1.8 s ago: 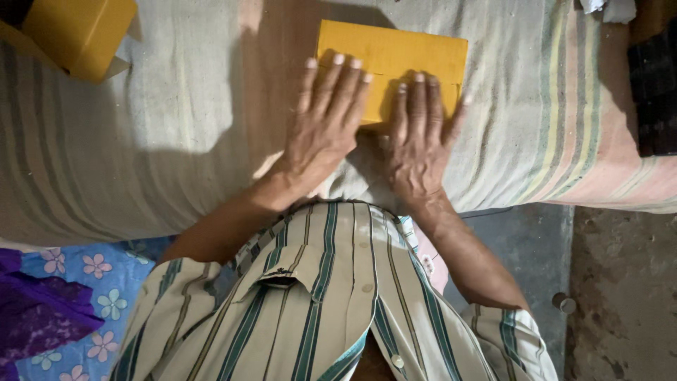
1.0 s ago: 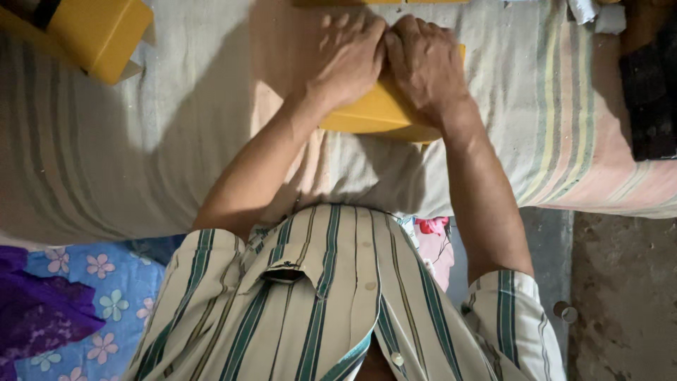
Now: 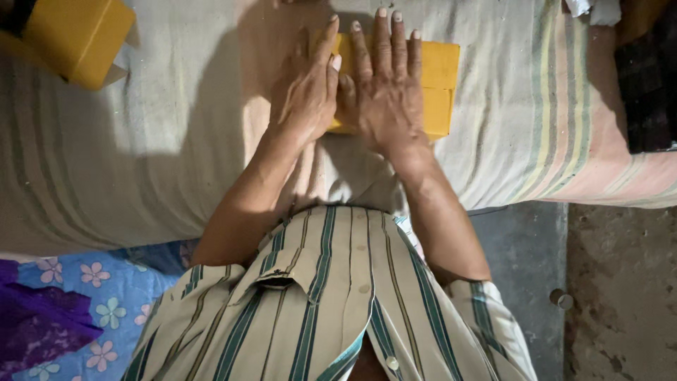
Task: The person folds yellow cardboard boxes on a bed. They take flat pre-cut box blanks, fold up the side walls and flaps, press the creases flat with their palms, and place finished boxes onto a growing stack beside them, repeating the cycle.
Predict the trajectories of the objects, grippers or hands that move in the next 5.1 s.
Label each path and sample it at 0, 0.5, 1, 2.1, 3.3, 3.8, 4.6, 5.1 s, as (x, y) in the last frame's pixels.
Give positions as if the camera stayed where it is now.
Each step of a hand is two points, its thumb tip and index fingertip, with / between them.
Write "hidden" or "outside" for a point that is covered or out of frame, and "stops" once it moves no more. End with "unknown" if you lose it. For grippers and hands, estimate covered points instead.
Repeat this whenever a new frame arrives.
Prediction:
left hand: (333, 67)/(329, 21) (331, 63)/(330, 20) (358, 61)/(343, 14) (369, 52)/(351, 0) (366, 51)/(359, 33) (354, 147)/(367, 59) (357, 138)/(344, 82) (375, 62)/(370, 26)
right hand: (344, 72)/(362, 24) (354, 63)/(381, 17) (417, 61)/(449, 17) (396, 55)/(425, 13) (410, 56)/(419, 52) (368, 130)/(390, 60) (398, 135)/(431, 96) (411, 80)/(441, 39)

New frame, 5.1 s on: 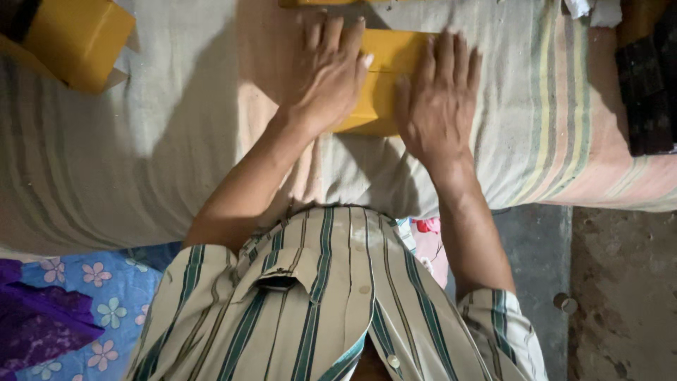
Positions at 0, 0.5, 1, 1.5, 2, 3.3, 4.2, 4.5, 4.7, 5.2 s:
yellow cardboard box: (383, 81) (378, 87) (381, 86) (384, 87) (383, 85) (380, 85) (365, 73) (365, 100) (379, 117) (377, 97)
left hand: (365, 61)/(360, 26) (346, 41)/(327, 32) (358, 34)/(350, 34) (369, 101)/(369, 55) (360, 120)/(374, 80) (334, 73)/(324, 68) (325, 110)/(330, 64) (335, 154)/(343, 139) (339, 173)/(347, 160) (335, 109)/(336, 94)
right hand: (399, 79)/(429, 38) (435, 49)/(442, 47) (388, 40)/(420, 47) (366, 98)/(390, 51) (388, 108)/(397, 71) (439, 73)/(442, 73) (426, 130)/(420, 113) (392, 155)/(396, 153) (403, 168)/(416, 152) (415, 114)/(449, 93)

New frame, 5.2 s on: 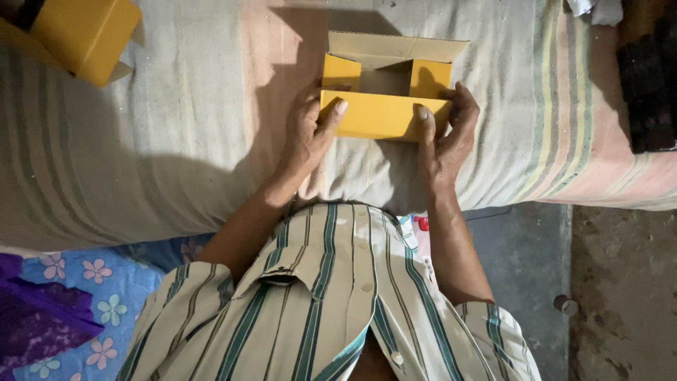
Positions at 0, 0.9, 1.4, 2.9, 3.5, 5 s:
left hand: (343, 103)/(344, 88) (363, 103)/(346, 55) (339, 106)/(317, 48) (354, 45)/(346, 52) (364, 54)/(353, 52) (346, 57)/(324, 14)
right hand: (425, 108)/(461, 88) (445, 78)/(445, 62) (317, 96)/(321, 43) (423, 62)/(432, 58) (413, 57)/(424, 50) (442, 66)/(477, 37)

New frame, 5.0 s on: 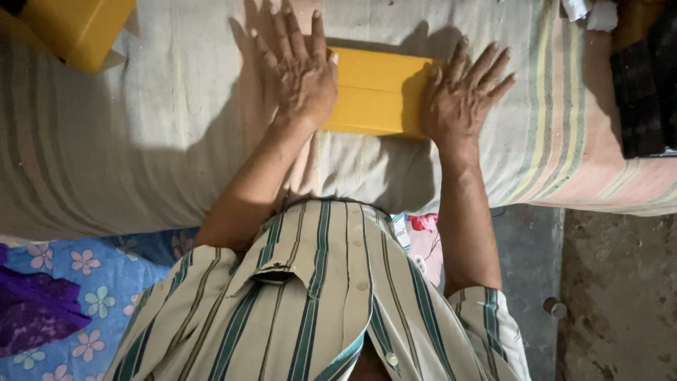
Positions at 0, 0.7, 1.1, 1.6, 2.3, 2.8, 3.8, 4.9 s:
left hand: (336, 54)/(316, 11) (365, 119)/(365, 75) (339, 102)/(367, 68) (354, 109)/(373, 75) (339, 104)/(356, 73) (385, 65)/(382, 42) (359, 137)/(370, 80) (359, 130)/(353, 69)
right hand: (431, 66)/(466, 38) (361, 125)/(381, 72) (355, 130)/(385, 69) (375, 112)/(391, 66) (389, 131)/(421, 75) (403, 66)/(417, 41) (364, 125)/(397, 68) (386, 131)/(426, 76)

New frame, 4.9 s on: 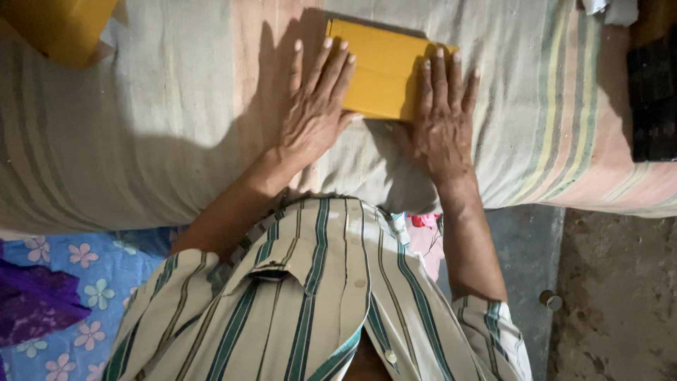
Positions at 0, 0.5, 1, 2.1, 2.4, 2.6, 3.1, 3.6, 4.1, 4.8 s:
left hand: (356, 122)/(350, 57) (358, 103)/(341, 51) (376, 25)/(366, 19) outside (359, 3)/(353, 7) (374, 8)/(366, 11) (373, 16)/(369, 6) (383, 32)/(377, 27) (364, 135)/(385, 65) (358, 118)/(375, 55)
right hand: (384, 124)/(428, 66) (403, 111)/(434, 62) (403, 36)/(414, 29) (346, 23)/(351, 6) (411, 30)/(417, 27) (433, 36)/(441, 33) (413, 34)/(420, 30) (424, 42)/(431, 36) (353, 124)/(398, 51) (372, 102)/(399, 50)

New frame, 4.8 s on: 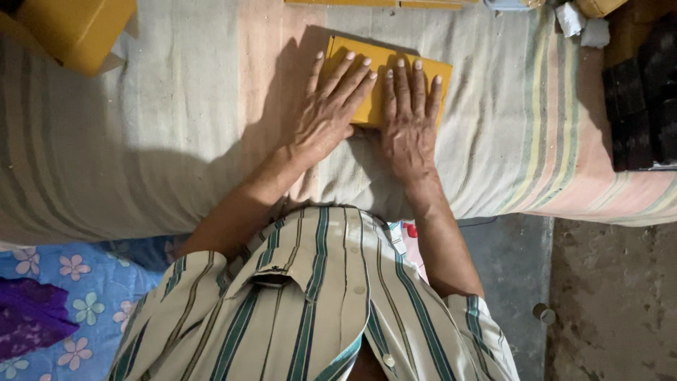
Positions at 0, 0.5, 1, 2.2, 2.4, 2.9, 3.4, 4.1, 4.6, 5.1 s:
yellow cardboard box: (384, 85) (387, 87) (383, 85) (382, 86) (385, 87) (385, 85) (372, 101) outside hidden hidden
left hand: (353, 131)/(371, 71) (367, 99)/(358, 60) (351, 63)/(340, 24) (365, 63)/(340, 20) (372, 60)/(344, 34) (368, 61)/(333, 26) (332, 85)/(310, 47) outside unknown
right hand: (368, 115)/(393, 66) (389, 109)/(415, 71) (403, 82)/(438, 47) (415, 68)/(456, 47) (414, 69)/(443, 56) (406, 80)/(446, 56) (475, 104)/(467, 83) (399, 110)/(417, 91) (387, 116)/(409, 94) (391, 119)/(412, 96)

